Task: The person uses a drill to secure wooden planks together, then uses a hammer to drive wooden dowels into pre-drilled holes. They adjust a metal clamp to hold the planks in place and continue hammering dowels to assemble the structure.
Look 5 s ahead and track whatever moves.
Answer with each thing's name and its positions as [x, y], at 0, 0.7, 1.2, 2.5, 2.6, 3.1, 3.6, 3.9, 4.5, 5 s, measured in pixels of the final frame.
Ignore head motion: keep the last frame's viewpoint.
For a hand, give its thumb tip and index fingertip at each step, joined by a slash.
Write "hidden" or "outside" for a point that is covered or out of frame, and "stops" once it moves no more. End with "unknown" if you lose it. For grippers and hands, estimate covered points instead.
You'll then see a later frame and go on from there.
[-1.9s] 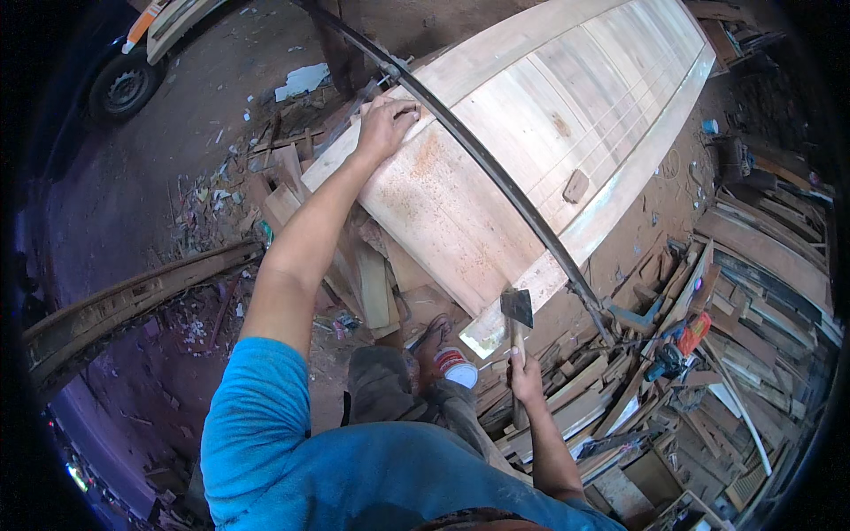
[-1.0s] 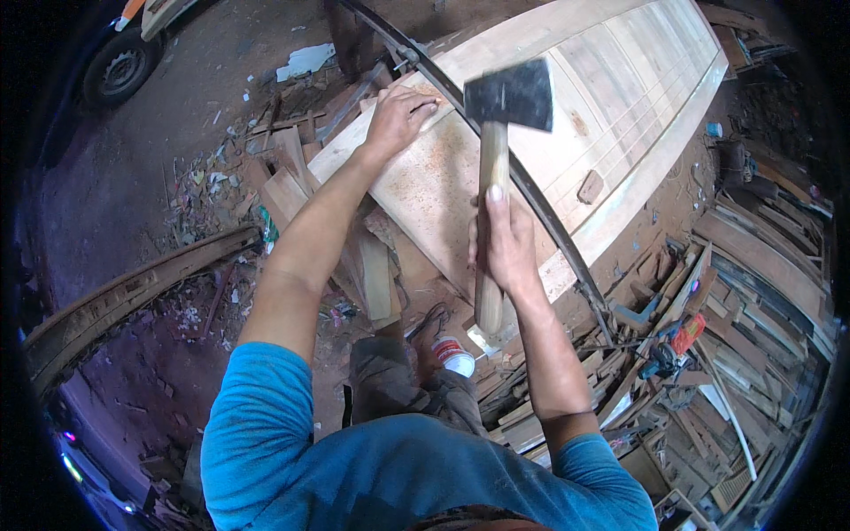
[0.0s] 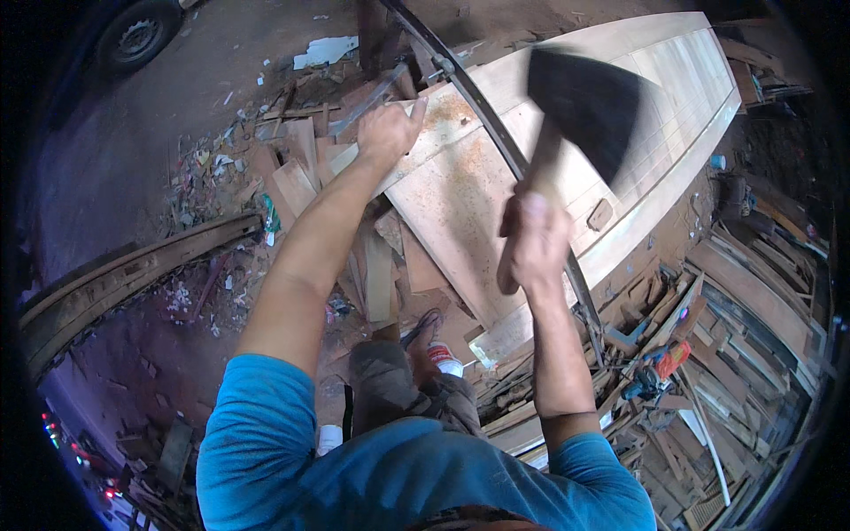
hatchet with wooden handle: [547, 157] [491, 176] [486, 171] [545, 422] [542, 426] [552, 436] [556, 423] [588, 403] [677, 325] [650, 292]
left hand: [424, 101]/[396, 120] [433, 104]/[404, 122] [426, 100]/[400, 122] [517, 221]/[513, 181] [534, 282]/[536, 246] [541, 308]/[546, 282] [610, 387]/[602, 383] [646, 361]/[638, 354] [681, 314]/[677, 320] [651, 293]/[644, 286]
right hand: [530, 194]/[513, 194] [494, 184]/[502, 188] [488, 179]/[492, 199] [547, 428]/[529, 439] [548, 430]/[534, 437] [554, 443]/[535, 452] [555, 430]/[540, 436] [585, 412]/[581, 414] [685, 332]/[676, 327] [678, 308]/[674, 309]

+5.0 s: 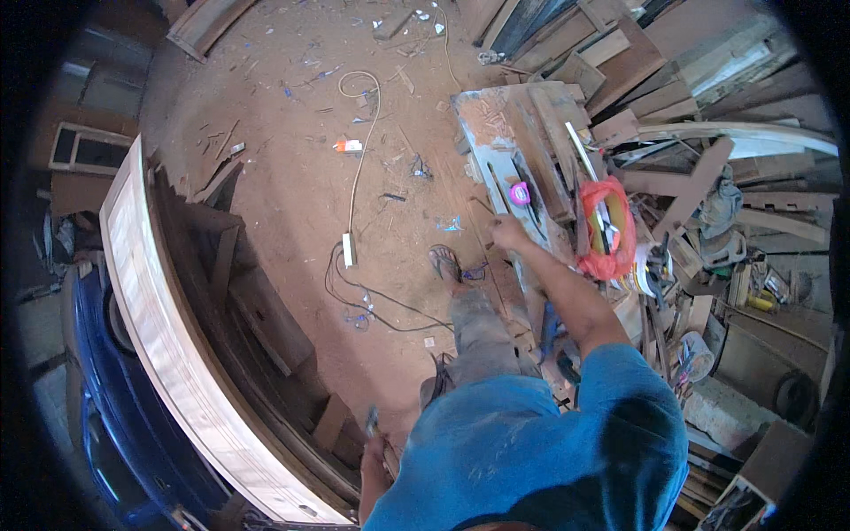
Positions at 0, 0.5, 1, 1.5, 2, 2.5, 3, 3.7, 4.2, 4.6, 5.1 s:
hatchet with wooden handle: [377, 445] [385, 414] [381, 380] [412, 427] [417, 512] [469, 524] outside [476, 530] outside outside outside
small wooden dowel: hidden hidden [503, 117] [391, 176] [324, 512] [326, 479] [303, 452] [301, 452] [316, 523] outside hidden
left hand: [385, 429]/[381, 425] [398, 413]/[392, 416] [395, 381]/[387, 387] [423, 428]/[411, 429] [428, 509]/[422, 508] [476, 522]/[474, 521] [495, 528]/[494, 528] [480, 528]/[479, 527] outside outside outside
right hand: [488, 227]/[493, 229] [501, 121]/[503, 117] [503, 131]/[505, 128] [398, 176]/[391, 165] [334, 515]/[315, 507] [328, 482]/[326, 477] [301, 456]/[301, 447] [299, 458]/[301, 444] [312, 524]/[311, 520] outside outside

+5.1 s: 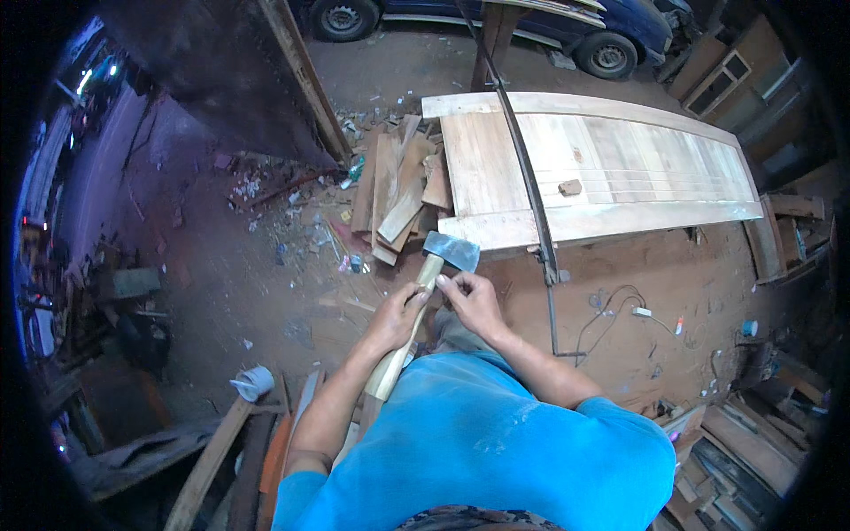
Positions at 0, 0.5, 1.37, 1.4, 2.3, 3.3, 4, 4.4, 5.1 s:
hatchet with wooden handle: [421, 292] [460, 151] [450, 173] [450, 166] [455, 83] [449, 90] [455, 92] [461, 96] [464, 72]
left hand: [423, 296]/[424, 291] [403, 159]/[406, 154] [461, 114]/[464, 114] [462, 114]/[465, 114] [462, 118]/[464, 116] [462, 117]/[462, 115] [462, 117]/[463, 114] [457, 116]/[462, 112] [456, 99]/[447, 114]
right hand: [436, 285]/[438, 290] [449, 175]/[449, 175] [452, 223]/[454, 231] [453, 216]/[456, 222] [469, 111]/[480, 121] [466, 123]/[476, 127] [469, 121]/[480, 127] [474, 126]/[486, 132] [473, 106]/[482, 110]

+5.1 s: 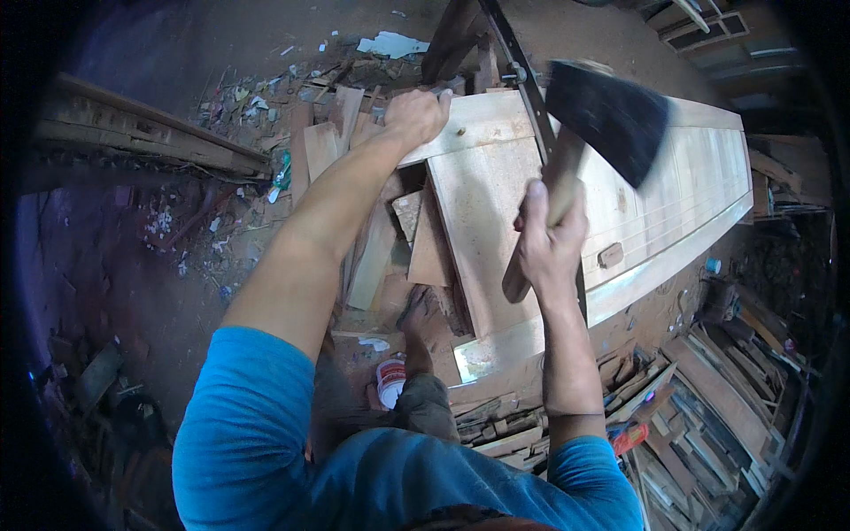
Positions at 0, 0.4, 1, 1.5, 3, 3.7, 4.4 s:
hatchet with wooden handle: [560, 173] [526, 149] [490, 161] [503, 209] [517, 280] [516, 300] [516, 300]
left hand: [449, 94]/[427, 113] [445, 96]/[424, 118] [443, 95]/[423, 114] [475, 109]/[452, 120] [434, 104]/[423, 83] [603, 428]/[585, 425] [599, 411]/[577, 415]
right hand: [527, 188]/[535, 182] [512, 170]/[524, 168] [485, 185]/[501, 187] [498, 227]/[512, 232] [515, 317]/[514, 312] [514, 417]/[503, 407] [524, 389]/[526, 377]

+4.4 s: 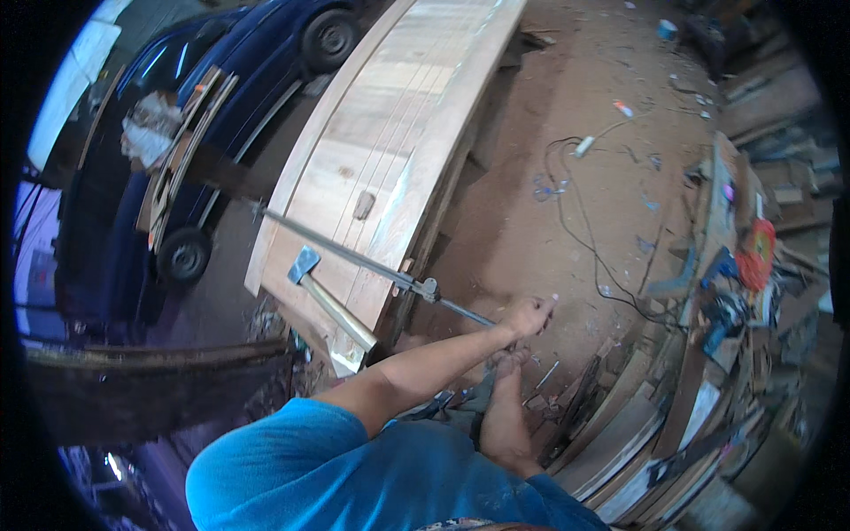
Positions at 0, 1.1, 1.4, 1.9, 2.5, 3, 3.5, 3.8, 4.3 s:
long metal bar clamp: [356, 259] [356, 259] [356, 259] [356, 259] [356, 259] [356, 259] [356, 259] [356, 259] [325, 250]
thin wooden shim: [402, 275] [402, 275] [402, 275] [402, 275] [402, 275] [402, 275] [404, 276] [407, 275] [396, 332]
left hand: [553, 294]/[545, 319] [517, 359]/[509, 351] [533, 328]/[535, 317] [517, 348]/[524, 361] [503, 327]/[505, 313] [405, 291]/[415, 282] [406, 290]/[413, 283] [406, 292]/[414, 283] [396, 346]/[406, 344]
right hand: [532, 336]/[518, 325] [549, 279]/[538, 294] [526, 331]/[516, 348] [545, 304]/[534, 310] [529, 350]/[526, 347] [543, 310]/[541, 305] [477, 386]/[476, 374] [433, 263]/[434, 259] [412, 281]/[419, 270]

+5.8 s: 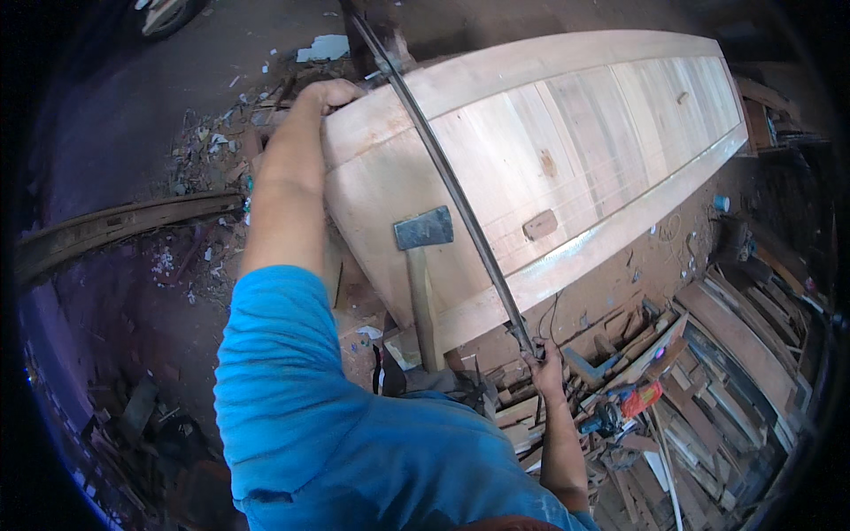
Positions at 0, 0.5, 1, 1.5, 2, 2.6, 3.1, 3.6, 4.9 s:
hatchet with wooden handle: [421, 279] [421, 279] [421, 279] [424, 285] [398, 298] [557, 260] [566, 270] stops
long metal bar clamp: [452, 186] [453, 203] [442, 175] [442, 175] [461, 216] [459, 219] [460, 227] [457, 205] [459, 230]
thin wooden shim: hidden hidden [456, 237] [717, 140] [707, 123] stops
left hand: [364, 98]/[364, 105] [339, 103]/[330, 106] [432, 266]/[428, 262] [427, 293]/[405, 274] [414, 307]/[399, 298] [550, 256]/[544, 245] [494, 312]/[509, 299] [496, 321]/[513, 306] [420, 141]/[429, 165]
right hand: [527, 352]/[539, 338] [527, 353]/[539, 344] [475, 293]/[476, 274] [688, 179]/[671, 174] [552, 358]/[556, 352] [524, 370]/[522, 363] [524, 366]/[525, 361] [523, 354]/[527, 348] [550, 393]/[556, 388]

